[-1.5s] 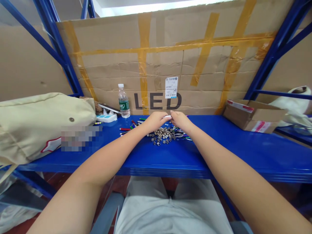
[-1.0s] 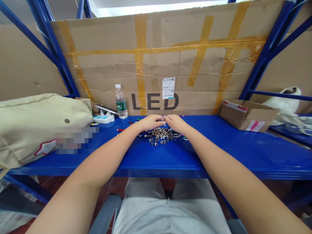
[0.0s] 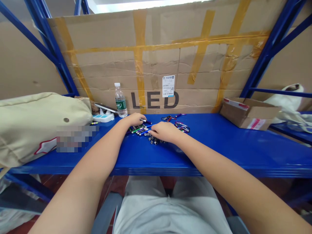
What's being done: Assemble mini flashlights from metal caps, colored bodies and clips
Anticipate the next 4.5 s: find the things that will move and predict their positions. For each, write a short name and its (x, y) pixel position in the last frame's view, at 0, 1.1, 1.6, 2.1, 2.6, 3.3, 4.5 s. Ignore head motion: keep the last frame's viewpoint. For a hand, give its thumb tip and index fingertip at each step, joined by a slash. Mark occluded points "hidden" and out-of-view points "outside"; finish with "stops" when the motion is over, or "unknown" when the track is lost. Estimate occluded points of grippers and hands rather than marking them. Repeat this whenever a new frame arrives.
black mini flashlight: hidden hidden (166, 101) (155, 114) (158, 114) stops
black carabiner clip: hidden hidden (171, 104) (162, 112) (162, 112) (162, 109) (163, 109)
left hand: (141, 122)/(146, 121) (169, 116)/(168, 115) (170, 105)/(169, 105) (158, 115)/(160, 113) (158, 112)/(160, 115) stops
right hand: (150, 131)/(155, 134) (188, 96)/(183, 104) (172, 107)/(172, 108) (162, 115)/(163, 120) (161, 116)/(162, 118) (163, 113)/(163, 118) (162, 111)/(163, 116)

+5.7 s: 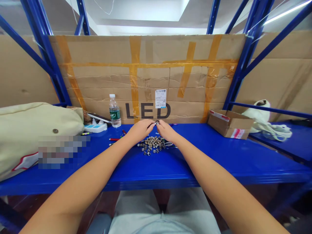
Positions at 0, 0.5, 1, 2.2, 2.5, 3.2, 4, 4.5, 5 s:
black mini flashlight: (153, 124) (152, 127) (156, 132) (154, 129) (155, 127) (149, 129) (146, 129) (138, 131) (141, 131)
left hand: (154, 125)/(156, 124) (156, 127)/(157, 128) (159, 135)/(154, 135) (158, 131)/(157, 129) (158, 128)/(155, 133) (156, 124)/(150, 130) (152, 132)/(150, 133) (137, 132)/(139, 131) (132, 132)/(139, 133)
right hand: (157, 124)/(159, 127) (160, 122)/(160, 127) (159, 123)/(159, 128) (156, 123)/(158, 131) (157, 122)/(160, 131) (157, 121)/(160, 129) (154, 129)/(161, 135) (155, 142)/(164, 145) (151, 140)/(161, 146)

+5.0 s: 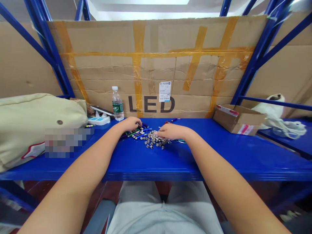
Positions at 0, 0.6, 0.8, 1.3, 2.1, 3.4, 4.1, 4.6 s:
red mini flashlight: (167, 122) (167, 122) (167, 122) (167, 122) hidden (157, 119) (156, 120) (157, 122)
left hand: (135, 125)/(141, 126) (164, 126)/(158, 130) (163, 125)/(157, 127) (153, 116)/(148, 123) (155, 124)/(153, 127) (153, 121)/(154, 121) (151, 122)/(148, 124) (153, 116)/(152, 123)
right hand: (154, 134)/(164, 139) (160, 122)/(165, 103) (160, 120)/(168, 100) (178, 112)/(187, 103) (162, 119)/(162, 125) (160, 119)/(158, 120) (158, 121)/(157, 122) (158, 124)/(157, 123)

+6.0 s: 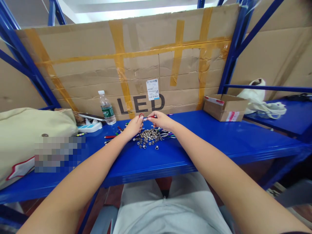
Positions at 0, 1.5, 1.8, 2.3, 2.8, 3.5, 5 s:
red mini flashlight: (151, 117) (142, 126) (137, 131) stops
red carabiner clip: (141, 116) (133, 114) (132, 113) hidden hidden hidden hidden
left hand: (142, 116)/(142, 121) (135, 115)/(133, 119) (134, 114)/(132, 118) (167, 123)/(163, 125) (161, 120)/(162, 121) (154, 127)/(155, 127) (149, 136)/(150, 137)
right hand: (147, 118)/(149, 118) (144, 126)/(140, 125) (139, 125)/(137, 122) (165, 104)/(162, 105) (167, 104)/(164, 106) (166, 108)/(164, 110) (162, 117)/(163, 121)

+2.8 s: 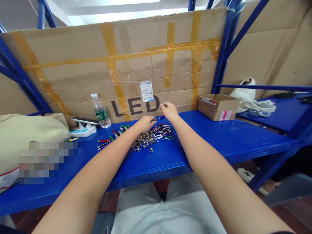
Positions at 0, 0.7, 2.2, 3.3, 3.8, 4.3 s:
blue-purple mini flashlight: (161, 118) (161, 118) (159, 118) (133, 123) stops
purple carabiner clip: hidden hidden (160, 115) (130, 121) (134, 120) (134, 120)
left hand: (156, 122)/(157, 123) (148, 130)/(150, 129) (144, 139)/(145, 140) (140, 129)/(137, 124) (134, 125)/(138, 125) (134, 126)/(136, 123)
right hand: (161, 105)/(159, 107) (160, 109)/(158, 112) (157, 119)/(159, 122) (135, 123)/(133, 122) (136, 121)/(133, 119) (135, 120)/(134, 119)

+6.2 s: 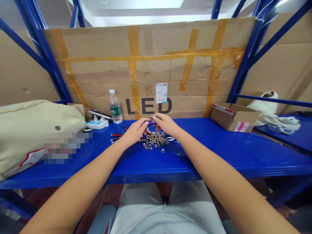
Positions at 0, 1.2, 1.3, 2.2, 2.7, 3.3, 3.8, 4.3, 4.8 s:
right hand: (153, 118)/(150, 120) (153, 124)/(154, 124) (154, 123)/(155, 124) (158, 126)/(153, 119) (156, 119)/(154, 122) (155, 115)/(155, 117) (155, 113)/(157, 118) (159, 112)/(160, 116) (168, 128)/(171, 127)

